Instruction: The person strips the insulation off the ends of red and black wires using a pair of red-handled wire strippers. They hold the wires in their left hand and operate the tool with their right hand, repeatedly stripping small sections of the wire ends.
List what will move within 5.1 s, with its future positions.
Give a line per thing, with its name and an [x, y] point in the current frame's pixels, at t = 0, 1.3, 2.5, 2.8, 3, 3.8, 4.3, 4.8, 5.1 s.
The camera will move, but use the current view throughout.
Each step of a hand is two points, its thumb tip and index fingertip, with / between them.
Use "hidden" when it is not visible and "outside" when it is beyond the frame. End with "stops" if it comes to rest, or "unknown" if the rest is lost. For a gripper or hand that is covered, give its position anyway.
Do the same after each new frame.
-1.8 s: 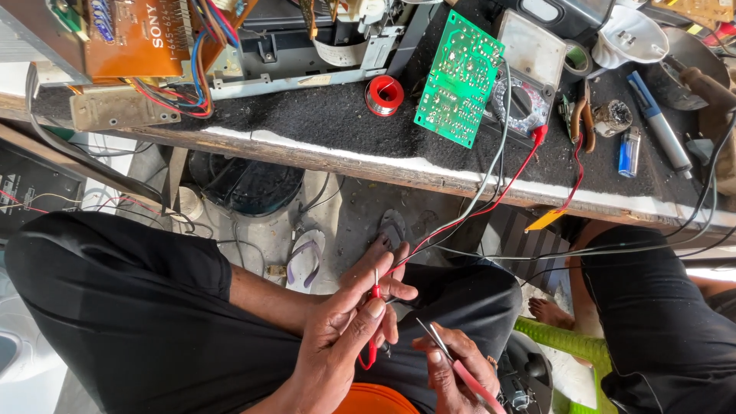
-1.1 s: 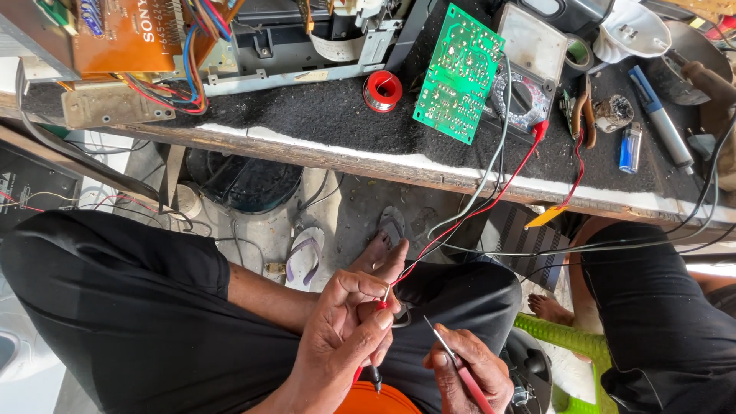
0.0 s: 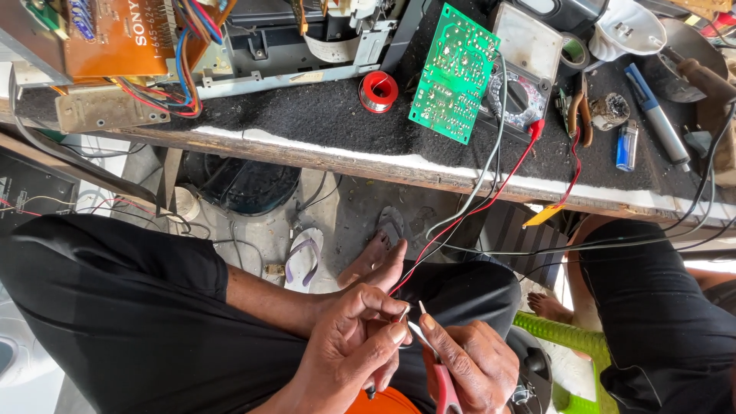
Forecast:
red-handled wire strippers: [439, 368] [441, 365] [454, 358] [452, 352] [451, 370] [457, 368] [461, 363] stops
left hand: [400, 329]/[399, 323] [408, 333]/[407, 324] [412, 339]/[412, 332] [415, 341]/[416, 332] [414, 341]/[417, 331] [415, 344]/[419, 342] [412, 340]/[420, 339] stops
right hand: [435, 355]/[426, 319] [442, 362]/[431, 317] [458, 369]/[440, 312] [461, 369]/[441, 309] [448, 361]/[440, 319] [452, 362]/[441, 320] [453, 355]/[443, 316] stops

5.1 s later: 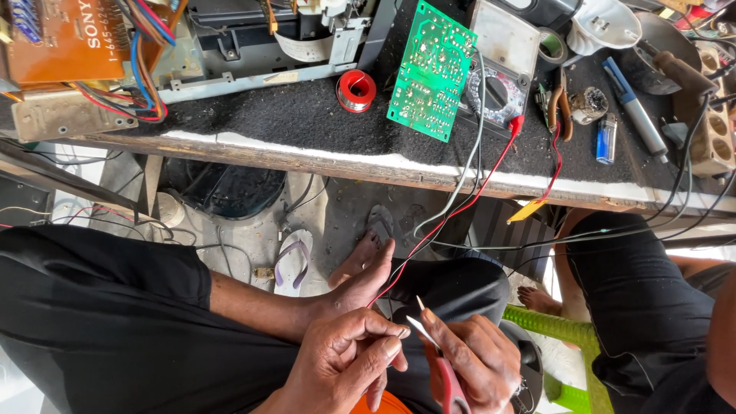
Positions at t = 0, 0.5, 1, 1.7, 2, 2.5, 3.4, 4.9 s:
red-handled wire strippers: [443, 362] [456, 349] [433, 373] [433, 370] [435, 368] [439, 370] [439, 371] [432, 371]
left hand: [395, 342]/[404, 341] [394, 341]/[400, 327] [392, 336]/[396, 334] [392, 334]/[396, 338] [392, 334]/[400, 336] [393, 329]/[405, 331] stops
right hand: [434, 355]/[426, 318] [442, 329]/[444, 301] [422, 352]/[422, 320] [432, 367]/[417, 324] [435, 361]/[421, 319] [435, 366]/[423, 321] [436, 365]/[425, 323] [426, 350]/[421, 324]

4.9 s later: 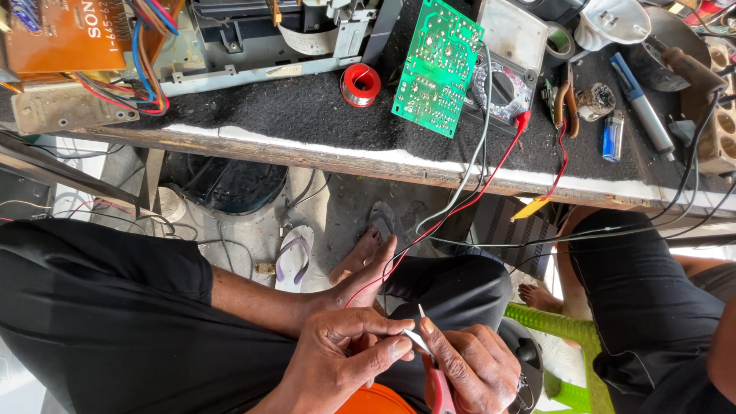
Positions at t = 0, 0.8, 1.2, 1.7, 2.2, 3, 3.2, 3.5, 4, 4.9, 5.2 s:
left hand: [404, 345]/[412, 328] [406, 347]/[413, 330] [408, 343]/[410, 329] [407, 345]/[411, 328] [401, 338]/[412, 324] [405, 341]/[411, 321] [405, 341]/[414, 316] [405, 340]/[409, 324] [405, 340]/[410, 322] [395, 330]/[414, 305] [402, 335]/[416, 312]
right hand: [428, 349]/[424, 324] [427, 353]/[422, 325] [429, 355]/[422, 324] [427, 363]/[421, 324] [428, 353]/[423, 324] [428, 364]/[422, 321] [427, 369]/[420, 323] [430, 393]/[419, 323] [428, 394]/[421, 322] [426, 383]/[418, 318] [432, 386]/[423, 316]

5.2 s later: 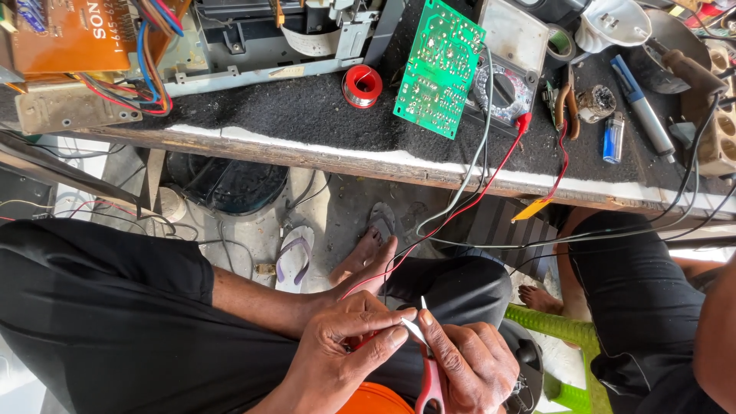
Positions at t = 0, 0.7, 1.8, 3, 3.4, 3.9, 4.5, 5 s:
red and black probe wires: [350, 315] [351, 315] [355, 317] [355, 319] [360, 325] stops
left hand: [403, 335]/[417, 312] [402, 338]/[416, 311] [403, 341]/[417, 311] [401, 338]/[416, 313] [400, 340]/[418, 320] [402, 343]/[414, 332] stops
right hand: [432, 386]/[424, 316] [431, 387]/[421, 319] [423, 345]/[419, 317] [422, 348]/[417, 320] [427, 359]/[421, 319] [430, 353]/[422, 319] [426, 363]/[416, 326] [430, 362]/[416, 324]

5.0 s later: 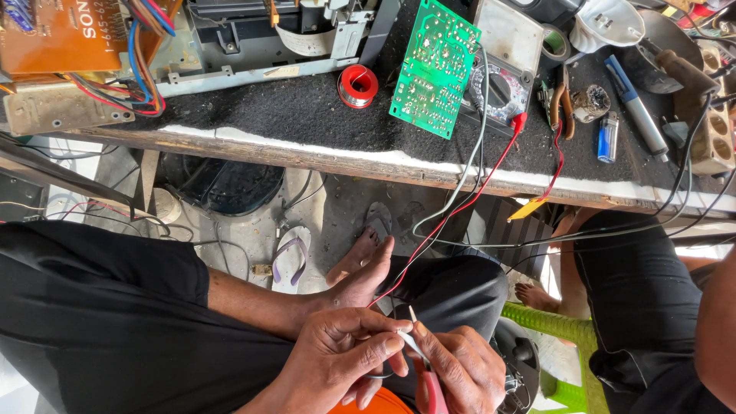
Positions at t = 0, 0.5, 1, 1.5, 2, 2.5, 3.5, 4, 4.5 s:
red-handled wire strippers: [428, 374] [430, 372] [438, 370] [430, 369] [431, 368] [426, 371] [433, 369] [449, 364] [429, 366]
red and black probe wires: [363, 324] [361, 325] [361, 323] [360, 320] [356, 318] [347, 322] [346, 322] [349, 318] [338, 316]
left hand: [397, 342]/[411, 335] [397, 343]/[413, 335] [396, 338]/[412, 331] [395, 340]/[412, 327] [396, 338]/[411, 323] [396, 339]/[409, 325] [401, 343]/[409, 325] [388, 326]/[408, 318] [396, 333]/[405, 317]
right hand: [429, 363]/[414, 325] [430, 362]/[416, 327] [434, 360]/[426, 323] [424, 351]/[416, 323] [431, 354]/[420, 322] [424, 353]/[414, 323] [426, 346]/[422, 323] [441, 340]/[439, 316] [418, 344]/[418, 320]

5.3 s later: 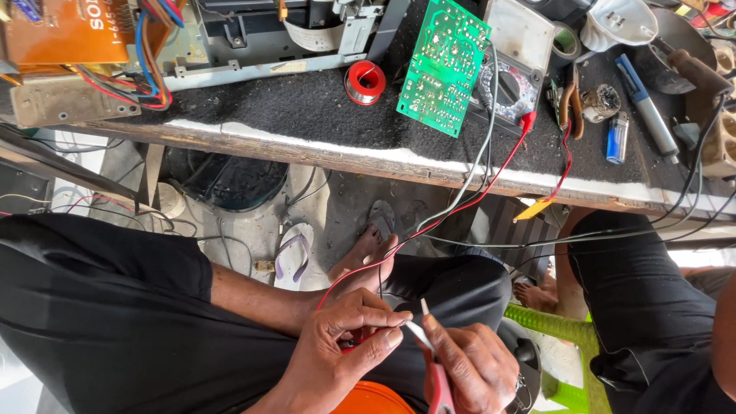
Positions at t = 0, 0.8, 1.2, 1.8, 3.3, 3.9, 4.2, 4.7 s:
red-handled wire strippers: [436, 366] [432, 365] [439, 362] [454, 339] [470, 361] [427, 362] [417, 356] [426, 361]
red and black probe wires: [342, 317] [341, 318] [341, 318] [343, 315] [368, 325] [375, 308] [368, 310] [371, 312]
left hand: [400, 336]/[411, 319] [404, 341]/[411, 320] [404, 340]/[410, 319] [399, 339]/[407, 318] [362, 310]/[374, 301] [380, 317]/[394, 313] [383, 320]/[398, 313] [389, 324]/[406, 317]
right hand: [430, 352]/[427, 318] [430, 363]/[427, 320] [432, 356]/[427, 318] [443, 317]/[446, 296] [448, 345]/[451, 315] [425, 345]/[413, 309] [417, 336]/[408, 306] [424, 340]/[411, 311]

